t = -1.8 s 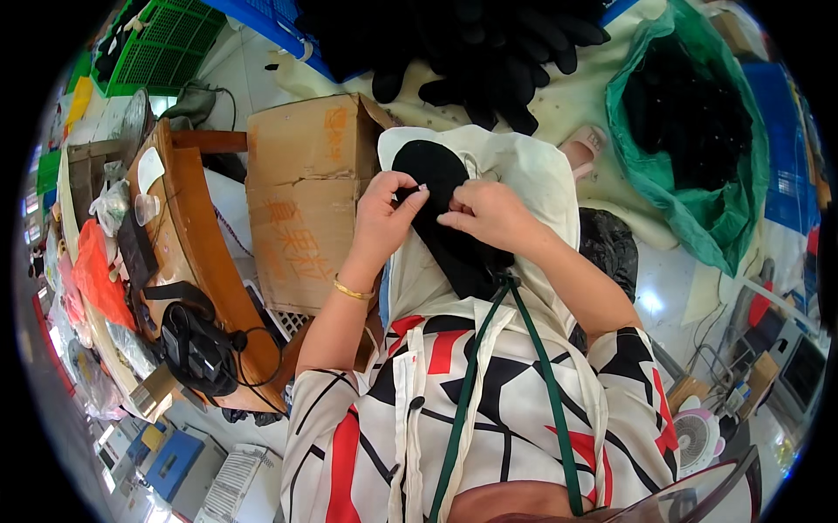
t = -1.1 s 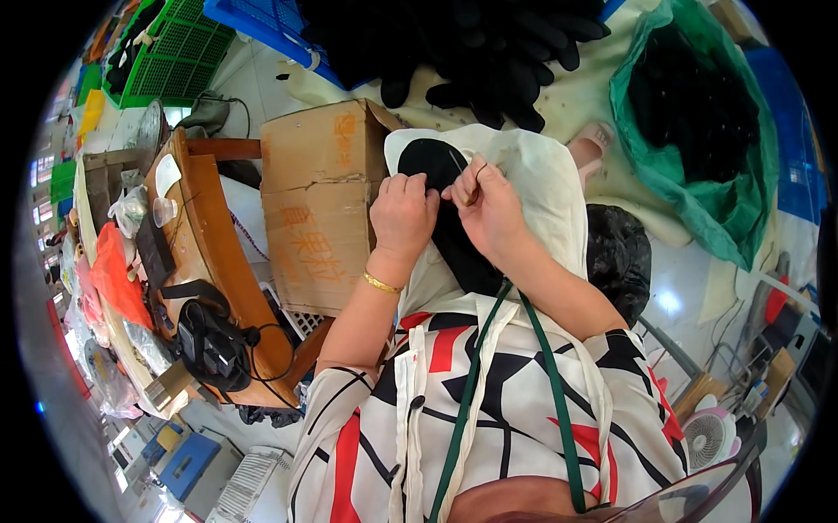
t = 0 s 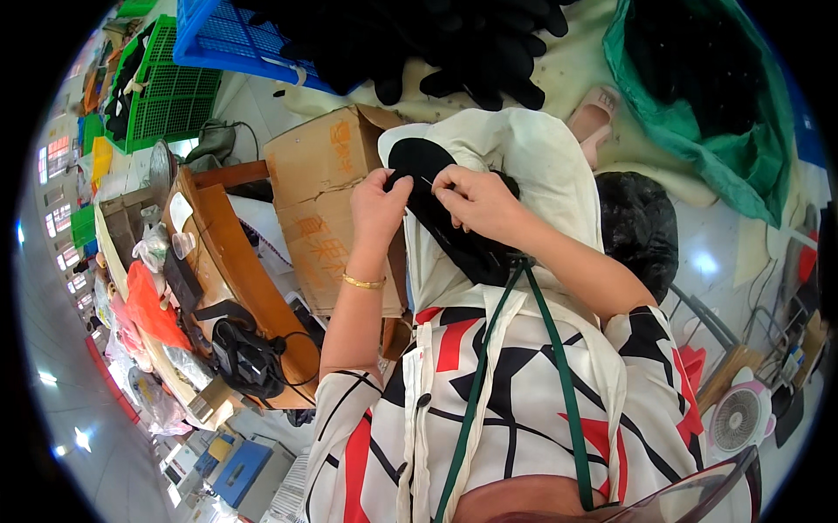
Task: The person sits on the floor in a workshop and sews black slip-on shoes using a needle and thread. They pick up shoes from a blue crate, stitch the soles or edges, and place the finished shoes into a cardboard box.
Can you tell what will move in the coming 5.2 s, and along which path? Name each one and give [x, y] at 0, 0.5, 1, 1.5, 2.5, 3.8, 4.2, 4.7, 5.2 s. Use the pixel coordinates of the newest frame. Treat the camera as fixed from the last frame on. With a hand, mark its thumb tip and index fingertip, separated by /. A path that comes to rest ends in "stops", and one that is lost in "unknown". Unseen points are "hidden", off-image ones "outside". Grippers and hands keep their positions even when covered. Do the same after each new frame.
needle with black thread: [429, 182] [426, 190] [418, 187] [414, 186] [417, 185] hidden [456, 130] [460, 138] [421, 146]
right hand: [443, 195]/[440, 196] [439, 195]/[435, 192] [436, 204]/[439, 197] [442, 200]/[438, 191] [440, 195]/[439, 186] [519, 103]/[505, 86] [461, 158]/[461, 152] [464, 152]/[470, 150] [437, 139]/[433, 164]

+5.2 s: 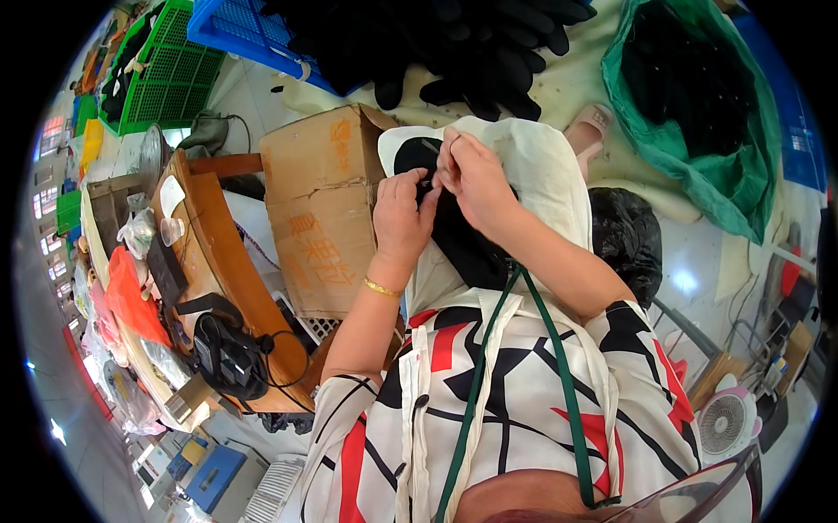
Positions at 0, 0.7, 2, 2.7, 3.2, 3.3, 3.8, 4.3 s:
black slip-on shoe: [452, 222] [455, 190] [500, 236] [498, 237] [493, 249] [484, 253] [476, 258] [482, 257]
needle with black thread: [432, 148] [462, 125] hidden hidden hidden hidden [503, 233] [567, 247]
left hand: [435, 189]/[426, 173] [432, 160]/[422, 141] [500, 208]/[496, 205] [498, 210]/[499, 204] [509, 219]/[491, 222] [507, 222]/[497, 232] [486, 224]/[480, 230] [483, 236]/[475, 237]
right hand: [449, 142]/[442, 166] [479, 106]/[482, 134] [522, 188]/[523, 211] [531, 216]/[527, 236] [523, 261]/[523, 259] [525, 268]/[519, 263] [515, 238]/[518, 231] [581, 235]/[578, 236]

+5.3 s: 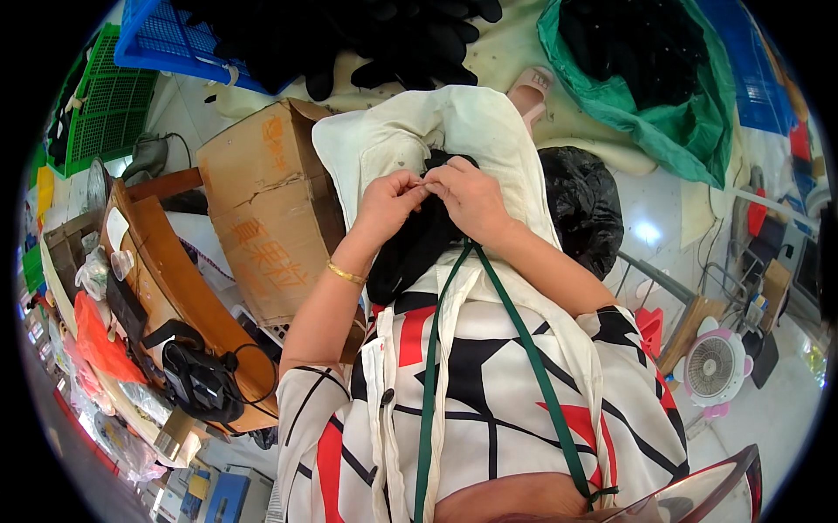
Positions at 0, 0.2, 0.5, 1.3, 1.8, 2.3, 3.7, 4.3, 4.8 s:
needle with black thread: [427, 184] [473, 201] [556, 212] hidden hidden [431, 180] [576, 161] [618, 147] [482, 171]
left hand: [426, 188]/[425, 192] [415, 182]/[415, 186] [410, 181]/[407, 188] [432, 186]/[421, 165] [436, 186]/[432, 198] [425, 187]/[423, 191] [437, 191]/[433, 190] [442, 183]/[435, 182] [429, 178]/[423, 183]
right hand: [434, 186]/[437, 184] [481, 191]/[477, 197] [564, 202]/[559, 205] [689, 268]/[683, 281] [578, 310]/[572, 314] [453, 187]/[449, 181] [596, 141]/[591, 144] [642, 118]/[639, 108] [472, 197]/[488, 190]

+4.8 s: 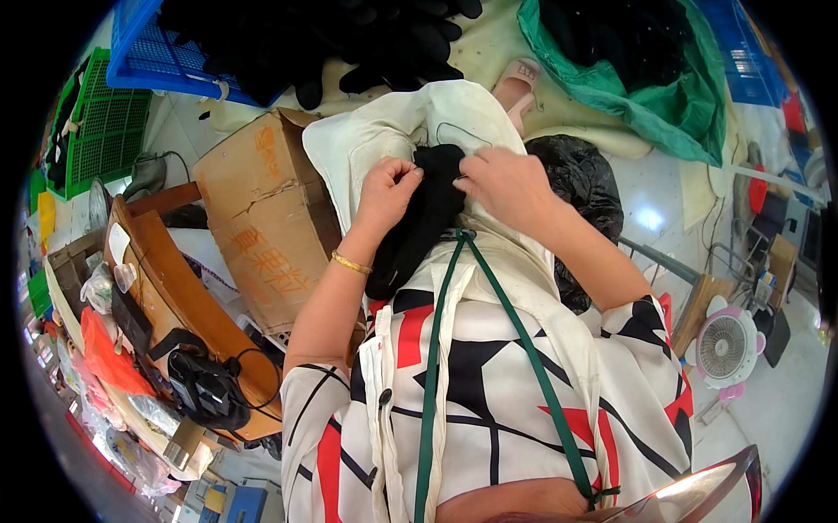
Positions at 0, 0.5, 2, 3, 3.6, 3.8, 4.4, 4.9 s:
black slip-on shoe: [419, 222] [421, 221] [430, 220] [386, 180] [384, 201] [375, 195] hidden hidden
needle with black thread: [469, 160] [471, 171] [469, 163] hidden hidden hidden hidden [495, 138]
small thread snips: [458, 230] [467, 227] [477, 213] [457, 205] stops
left hand: [418, 172]/[413, 177] [418, 172]/[414, 178] [428, 206]/[429, 194] [387, 194]/[384, 195] [401, 204]/[397, 206] [388, 202]/[387, 199] [372, 162]/[365, 150] [427, 112]/[429, 96]
right hand: [460, 185]/[475, 177] [486, 228]/[479, 221] [477, 191]/[478, 186] [422, 162]/[440, 162] [406, 186]/[409, 164] [403, 216]/[406, 197] [647, 53]/[626, 48] [502, 143]/[487, 136]

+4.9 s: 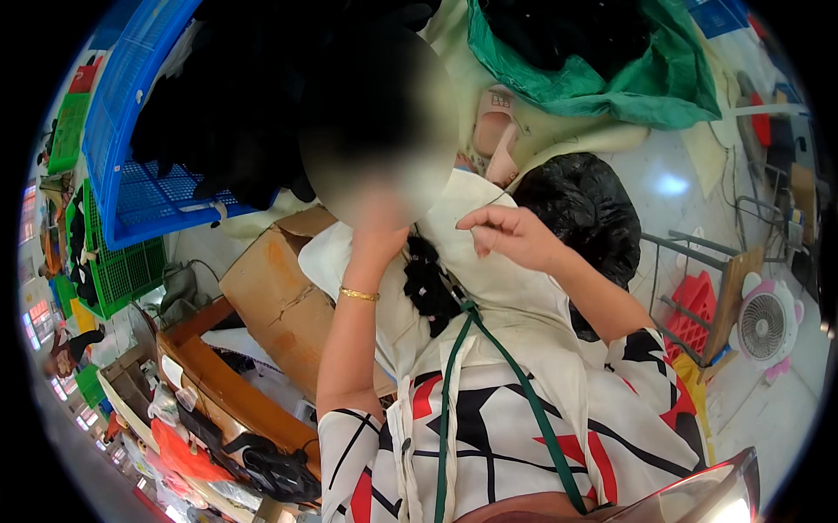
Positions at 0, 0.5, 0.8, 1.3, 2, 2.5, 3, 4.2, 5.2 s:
needle with black thread: [469, 229] [468, 226] [468, 216] [452, 238] [484, 231] [502, 227] [473, 251] [421, 227] [430, 253]
small black oval fabric piece: hidden hidden hidden hidden hidden hidden hidden [414, 261] [429, 277]
left hand: [405, 207]/[402, 189] [406, 234]/[401, 230] [422, 219]/[418, 177] [435, 253]/[440, 255] [355, 271]/[346, 276] [328, 286]/[322, 290] [432, 249]/[428, 240] [407, 280]/[409, 269] [420, 297]/[423, 284]
right hand: [477, 234]/[462, 227] [472, 233]/[459, 219] [465, 230]/[452, 214] [484, 258]/[479, 249] [604, 172]/[602, 153] [506, 228]/[502, 223] [478, 254]/[474, 248] [416, 261]/[413, 246] [422, 283]/[424, 275]

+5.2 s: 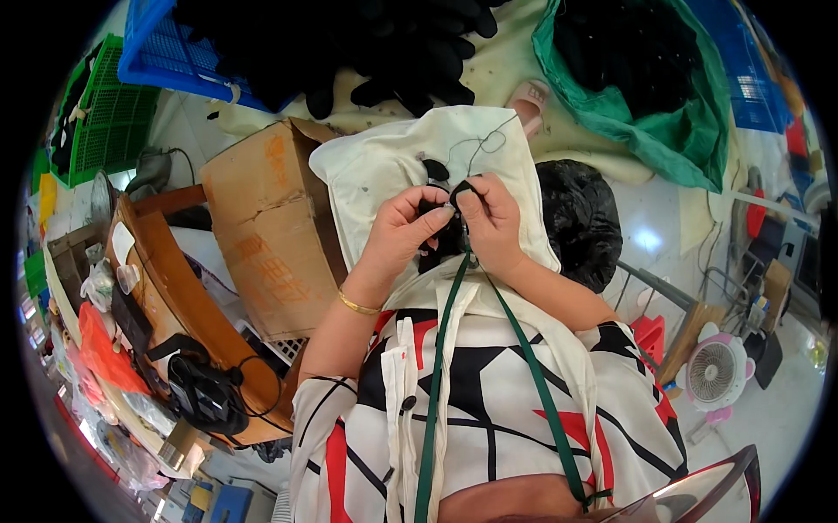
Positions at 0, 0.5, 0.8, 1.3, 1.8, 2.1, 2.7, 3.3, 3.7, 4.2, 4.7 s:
needle with black thread: [473, 170] [456, 203] [442, 239] [441, 246] [442, 257] [445, 258] [435, 232] [636, 143] [476, 140] [497, 118] [506, 122]
small black oval fabric piece: [462, 194] [464, 211] [452, 247] [451, 255] [455, 266] [457, 265] [422, 239] [403, 207] [432, 164] [487, 134] [494, 137]
left hand: [443, 212]/[447, 202] [420, 231]/[422, 215] [428, 250]/[430, 232] [428, 256]/[431, 240] [436, 264]/[437, 251] [437, 268]/[439, 254] [431, 243]/[431, 231] [419, 206]/[416, 199] [442, 172]/[439, 163] [406, 97]/[405, 102] [423, 96]/[410, 100]
right hand: [456, 196]/[456, 191] [471, 204]/[462, 200] [468, 236]/[453, 232] [470, 242]/[452, 241] [454, 253]/[450, 257] [453, 256]/[445, 244] [447, 247]/[445, 239] [677, 124]/[672, 115] [474, 170]/[471, 153] [482, 139]/[488, 127] [498, 141]/[499, 129]

